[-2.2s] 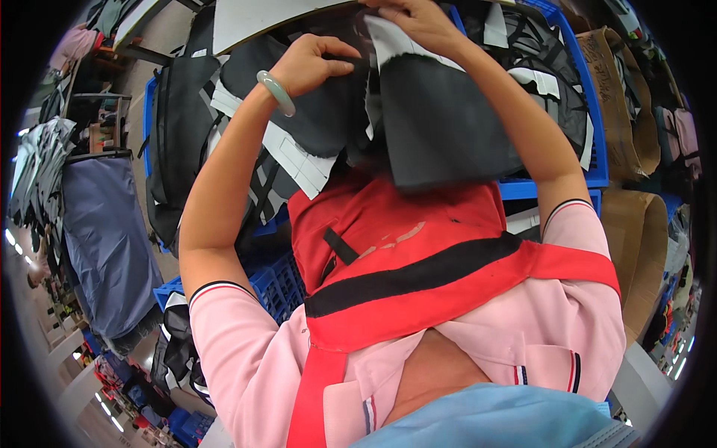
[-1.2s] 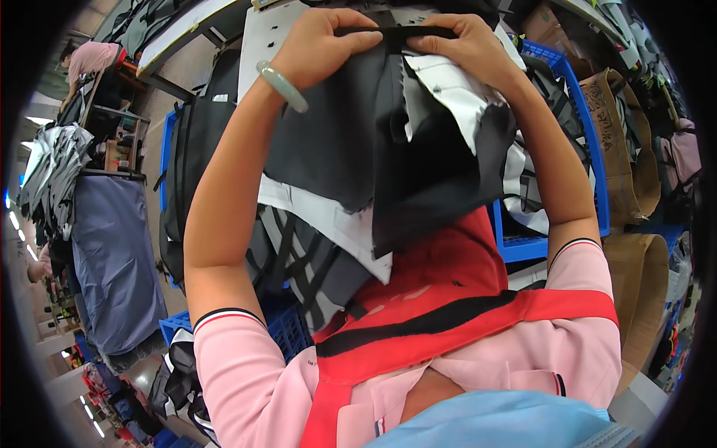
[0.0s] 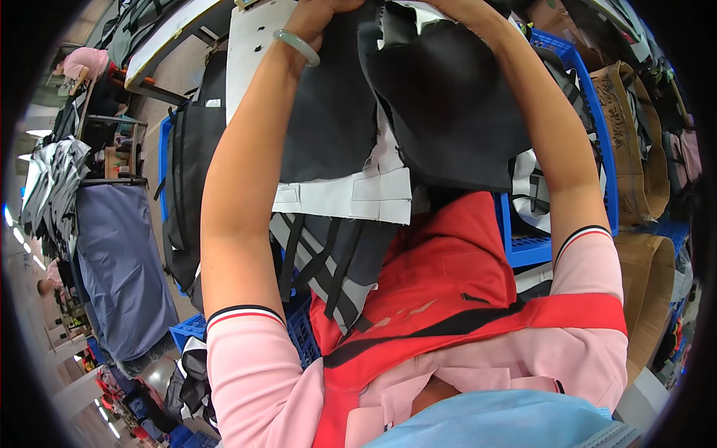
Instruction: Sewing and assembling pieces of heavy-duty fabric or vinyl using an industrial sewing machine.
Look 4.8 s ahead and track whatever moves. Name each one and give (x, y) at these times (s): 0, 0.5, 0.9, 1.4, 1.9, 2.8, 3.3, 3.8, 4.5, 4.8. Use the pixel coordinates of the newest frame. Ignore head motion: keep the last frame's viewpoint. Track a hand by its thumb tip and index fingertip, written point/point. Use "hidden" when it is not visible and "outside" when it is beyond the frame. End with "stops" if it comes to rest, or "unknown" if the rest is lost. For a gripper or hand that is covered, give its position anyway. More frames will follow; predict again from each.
black fabric panel with white lining: (450, 106) (483, 145) (556, 297) (592, 299) (592, 299) (592, 299) (592, 299) (592, 299) hidden hidden
dark gray fabric panel with white strip and straps: (330, 129) (347, 149) (363, 222) (360, 230) (353, 267) (353, 131) (354, 119) (372, 187) (326, 233) (327, 252)
left hand: outside (335, 25)/(340, 26) (357, 143)/(334, 155) (314, 190)/(299, 208) (336, 263)/(331, 252) outside outside (271, 168)/(261, 165) (278, 192)/(293, 171) (325, 207)/(334, 188)
right hand: outside/(396, 5) (478, 20)/(478, 45) (551, 332)/(562, 322) (510, 243)/(508, 246) (410, 201)/(415, 200) (370, 59)/(362, 52) (380, 46)/(374, 43) (460, 145)/(455, 135) (317, 267)/(323, 242) (373, 236)/(373, 220)

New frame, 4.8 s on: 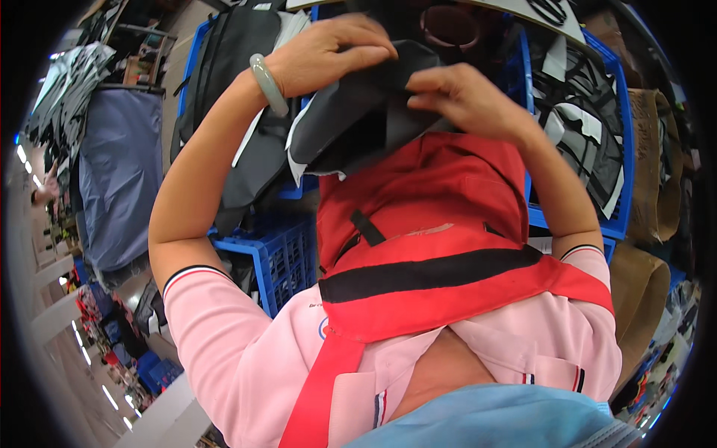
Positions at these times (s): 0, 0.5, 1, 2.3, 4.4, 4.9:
dark gray fabric panel with white strip and straps: (364, 112) (446, 32) outside (531, 73) hidden hidden
left hand: (380, 58)/(389, 52) (439, 13)/(443, 13) outside (533, 67)/(536, 71) unknown
right hand: (416, 107)/(417, 95) (475, 27)/(468, 19) outside (471, 29)/(456, 16) unknown

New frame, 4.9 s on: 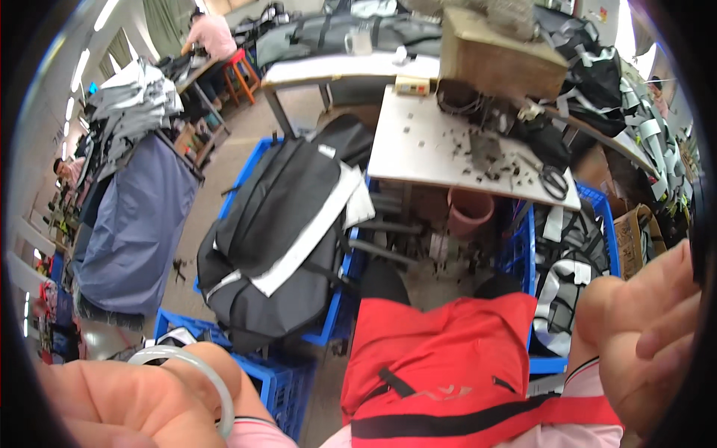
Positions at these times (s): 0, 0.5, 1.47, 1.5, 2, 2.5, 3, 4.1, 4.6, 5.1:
dark gray fabric panel with white strip: (286, 213) (277, 209) (316, 274) (316, 273) (328, 270) (335, 307) (406, 282) (442, 201) (402, 272) (391, 263)
left hand: (243, 430)/(233, 436) (312, 255)/(306, 236) (331, 348)/(335, 335) (331, 330)/(332, 318) (373, 261)/(374, 259) (344, 377)/(346, 367) (470, 202)/(467, 196) (484, 131)/(479, 131) (351, 190)/(338, 200) (372, 175)/(364, 176)

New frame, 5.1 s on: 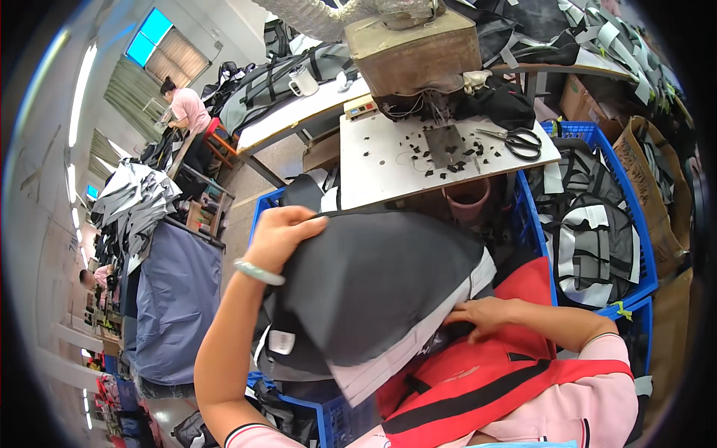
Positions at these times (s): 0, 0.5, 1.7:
dark gray fabric panel with white strip: (375, 286) (433, 300) (459, 212)
left hand: (323, 226)/(321, 226) (476, 263)/(474, 256) (438, 146)/(441, 147)
right hand: (471, 343)/(445, 325) (511, 254)/(503, 241) (457, 150)/(455, 150)

